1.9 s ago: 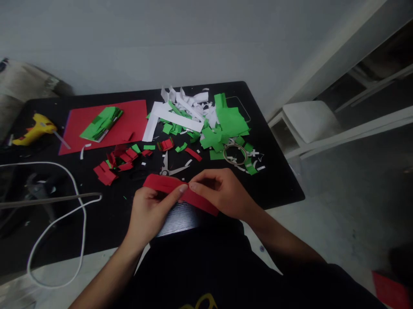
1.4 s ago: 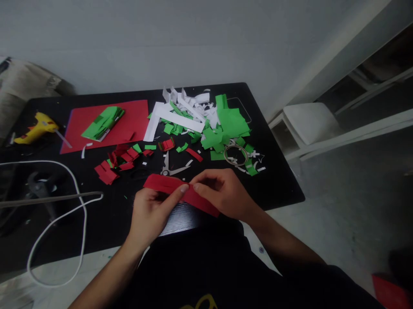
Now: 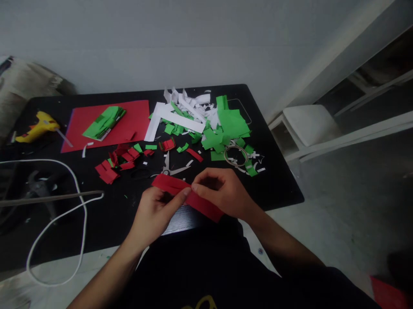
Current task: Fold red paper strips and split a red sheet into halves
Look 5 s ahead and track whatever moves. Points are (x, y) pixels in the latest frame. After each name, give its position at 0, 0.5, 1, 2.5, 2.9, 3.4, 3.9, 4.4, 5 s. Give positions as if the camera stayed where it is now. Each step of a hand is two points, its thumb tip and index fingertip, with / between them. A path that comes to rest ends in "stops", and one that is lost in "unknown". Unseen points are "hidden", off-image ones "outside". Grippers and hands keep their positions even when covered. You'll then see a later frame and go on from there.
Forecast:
long folded red paper strip: (189, 194) (190, 190) (193, 196) (188, 194) (188, 193) (186, 182) (185, 176) (187, 182) (189, 180)
left hand: (191, 190)/(192, 194) (188, 187)/(186, 187) (185, 187)/(183, 184) (181, 188)/(182, 183) (181, 188)/(183, 183) (182, 189)/(180, 184) (182, 189)/(179, 186) (184, 186)/(183, 183) (185, 187)/(184, 184)
right hand: (192, 188)/(192, 189) (193, 183)/(193, 182) (192, 183)/(194, 181) (189, 187)/(190, 179) (188, 190)/(190, 177) (191, 188)/(188, 181) (189, 189)/(195, 167) (190, 184)/(193, 176) (191, 184)/(197, 178)

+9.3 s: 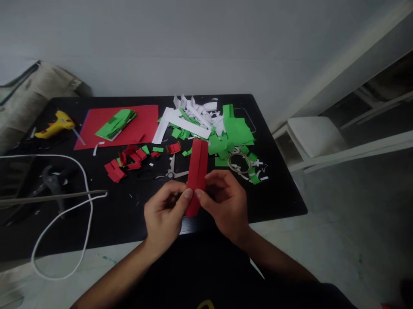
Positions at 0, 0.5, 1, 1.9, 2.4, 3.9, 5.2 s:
long folded red paper strip: (196, 179) (193, 181) (193, 178) (195, 179) (195, 179) (192, 189) (193, 198)
left hand: (190, 188)/(189, 193) (193, 187)/(191, 189) (188, 190)/(191, 192) (189, 186)/(190, 187) (190, 188)/(179, 184) (184, 185)/(188, 190) (186, 188)/(188, 186)
right hand: (195, 191)/(206, 179) (194, 190)/(208, 176) (194, 192)/(207, 177) (197, 187)/(207, 184) (197, 187)/(205, 182) (196, 189)/(205, 182) (194, 192)/(197, 187)

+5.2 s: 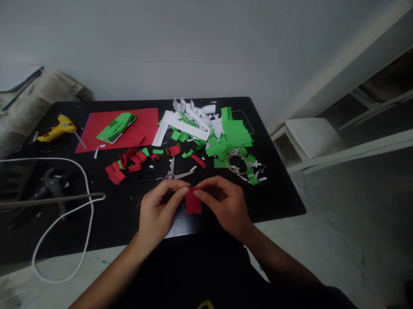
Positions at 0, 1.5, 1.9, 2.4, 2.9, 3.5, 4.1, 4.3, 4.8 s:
long folded red paper strip: (193, 198) (195, 194) (194, 193) (194, 189) (192, 186) (190, 200) (190, 199) (190, 195) (188, 196)
left hand: (186, 189)/(187, 187) (190, 190)/(189, 191) (188, 188)/(179, 178) (190, 191)/(189, 189) (191, 194)/(192, 180) (189, 191)/(191, 188) (188, 190)/(188, 185) (186, 192)/(188, 189) (185, 194)/(188, 190)
right hand: (193, 192)/(196, 188) (196, 188)/(198, 188) (198, 190)/(203, 184) (194, 192)/(197, 189) (194, 194)/(194, 181) (194, 190)/(192, 189) (196, 187)/(195, 182) (195, 189)/(193, 187) (196, 189)/(196, 186)

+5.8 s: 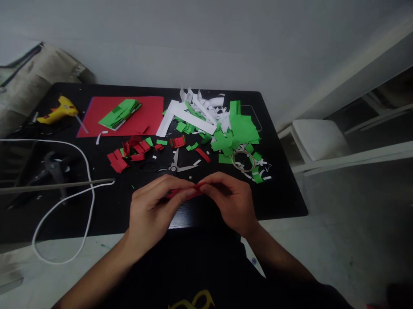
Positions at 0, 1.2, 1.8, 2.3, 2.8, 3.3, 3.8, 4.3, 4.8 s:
long folded red paper strip: (192, 191) (193, 194) (192, 190) (185, 205) (187, 200) (189, 197) (197, 181) (195, 205) (194, 185)
left hand: (190, 191)/(193, 189) (191, 188)/(194, 188) (188, 185)/(189, 186) (192, 186)/(193, 188) (189, 181)/(188, 184) (189, 177)/(194, 180) (193, 183)/(190, 174) (189, 185)/(193, 182) (194, 191)/(195, 187)

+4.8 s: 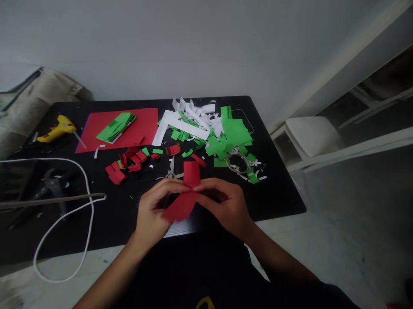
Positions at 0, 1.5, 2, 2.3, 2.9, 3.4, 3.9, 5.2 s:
long folded red paper strip: (189, 191) (184, 190) (185, 190) (185, 190) (186, 196) (185, 200) (182, 206) (186, 207)
left hand: (189, 196)/(190, 193) (184, 194)/(177, 195) (189, 194)/(194, 189) (188, 191)/(191, 188) (187, 191)/(191, 191) (188, 190)/(183, 190) (186, 191)/(181, 188) (184, 192)/(185, 191)
right hand: (193, 197)/(193, 192) (198, 186)/(197, 176) (198, 186)/(190, 183) (198, 188)/(187, 183) (191, 195)/(183, 183) (193, 193)/(184, 187) (190, 194)/(187, 190) (193, 194)/(191, 193)

